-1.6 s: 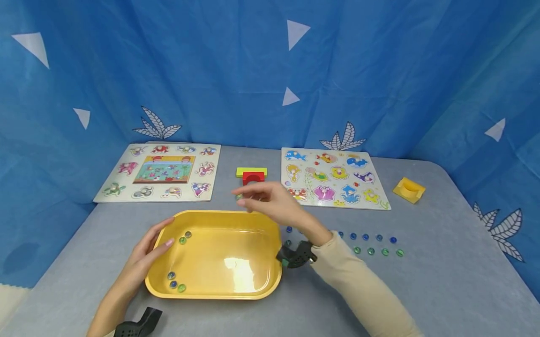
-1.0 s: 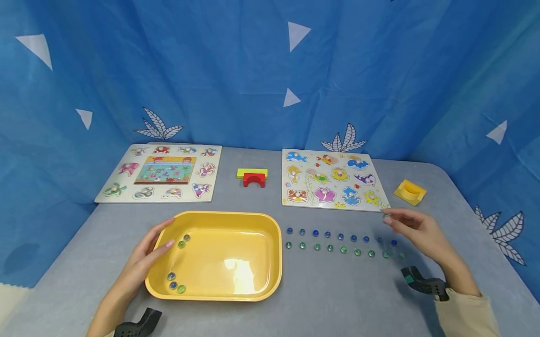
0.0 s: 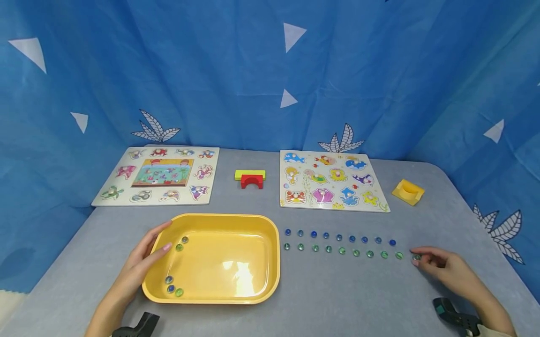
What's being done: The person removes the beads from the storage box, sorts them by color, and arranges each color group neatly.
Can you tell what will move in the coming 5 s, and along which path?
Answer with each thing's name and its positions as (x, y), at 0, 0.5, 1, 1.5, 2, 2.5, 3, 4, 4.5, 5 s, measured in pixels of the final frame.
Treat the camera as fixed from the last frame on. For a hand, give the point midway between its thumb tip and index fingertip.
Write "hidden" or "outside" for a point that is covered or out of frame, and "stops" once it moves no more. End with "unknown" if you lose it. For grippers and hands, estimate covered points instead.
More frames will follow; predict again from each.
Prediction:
pale blue glass bead: (185, 240) (185, 240) (185, 240) (185, 240) (184, 239) (184, 239) (181, 236) (300, 198) (403, 230) (409, 242)
right hand: (415, 259) (412, 239) (274, 223) (182, 234) (175, 243) (177, 244) (173, 240) (301, 200) (408, 233) (412, 243)

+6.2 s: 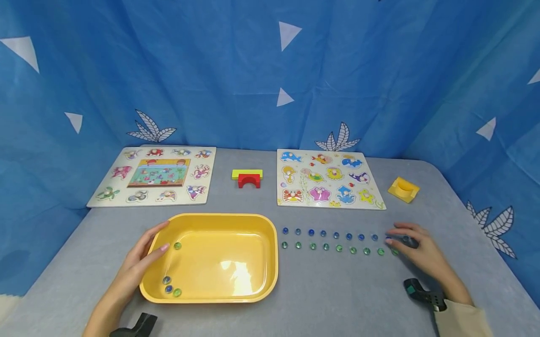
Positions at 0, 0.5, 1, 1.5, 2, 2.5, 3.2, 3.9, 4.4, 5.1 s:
green glass bead: (177, 245) (177, 245) (177, 245) (177, 245) (177, 245) (177, 246) (178, 240) (224, 205) (353, 208) (431, 255)
right hand: (391, 239) (392, 238) (392, 235) (309, 246) (188, 241) (170, 251) (171, 244) (222, 208) (356, 209) (435, 257)

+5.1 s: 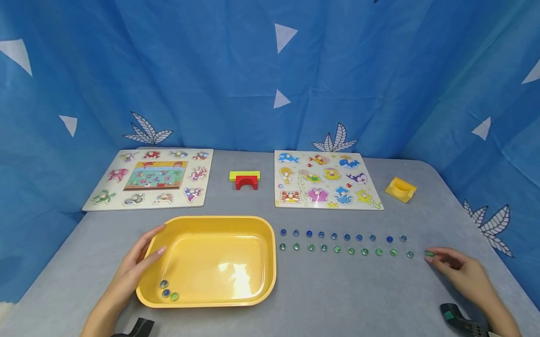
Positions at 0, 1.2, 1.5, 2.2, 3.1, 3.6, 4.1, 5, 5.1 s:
blue glass bead: (164, 284) (164, 284) (164, 284) (164, 284) (173, 245) (207, 221) (316, 197) (423, 241) (420, 240)
right hand: (433, 256) (317, 224) (229, 244) (160, 289) (164, 255) (203, 226) (315, 200) (422, 241) (421, 242)

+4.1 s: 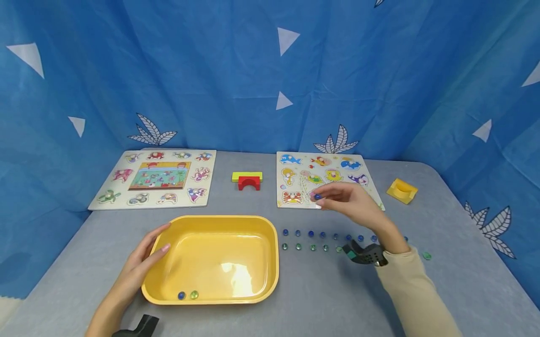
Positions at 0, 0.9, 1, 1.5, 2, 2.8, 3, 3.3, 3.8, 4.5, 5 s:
blue glass bead: (317, 197) (424, 241) stops
green glass bead: (194, 295) (194, 295) (194, 295) (194, 295) (194, 295) (194, 295) (194, 295) (217, 270) (246, 238) (276, 206) (400, 206)
right hand: (317, 199) (423, 242) (422, 242) (427, 237) (356, 234) (188, 275) (183, 289) (182, 299) (179, 286) (275, 208) (403, 208)

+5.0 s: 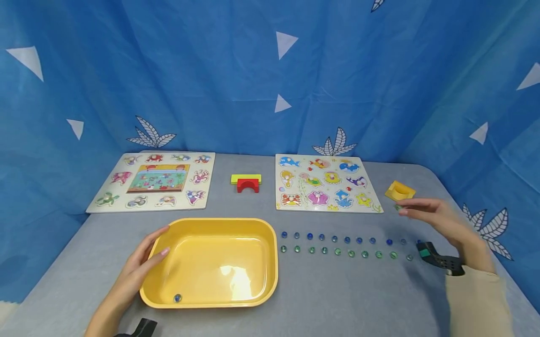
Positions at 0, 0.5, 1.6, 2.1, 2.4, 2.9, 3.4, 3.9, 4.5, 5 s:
green glass bead: (398, 207) (446, 257) (441, 259) stops
blue glass bead: (178, 298) (178, 298) (178, 298) (178, 298) (178, 298) (178, 298) hidden hidden (249, 201) (373, 201)
right hand: (401, 210) (447, 257) (442, 253) (329, 220) (236, 235) (168, 274) (165, 301) (163, 289) (248, 201) (375, 203)

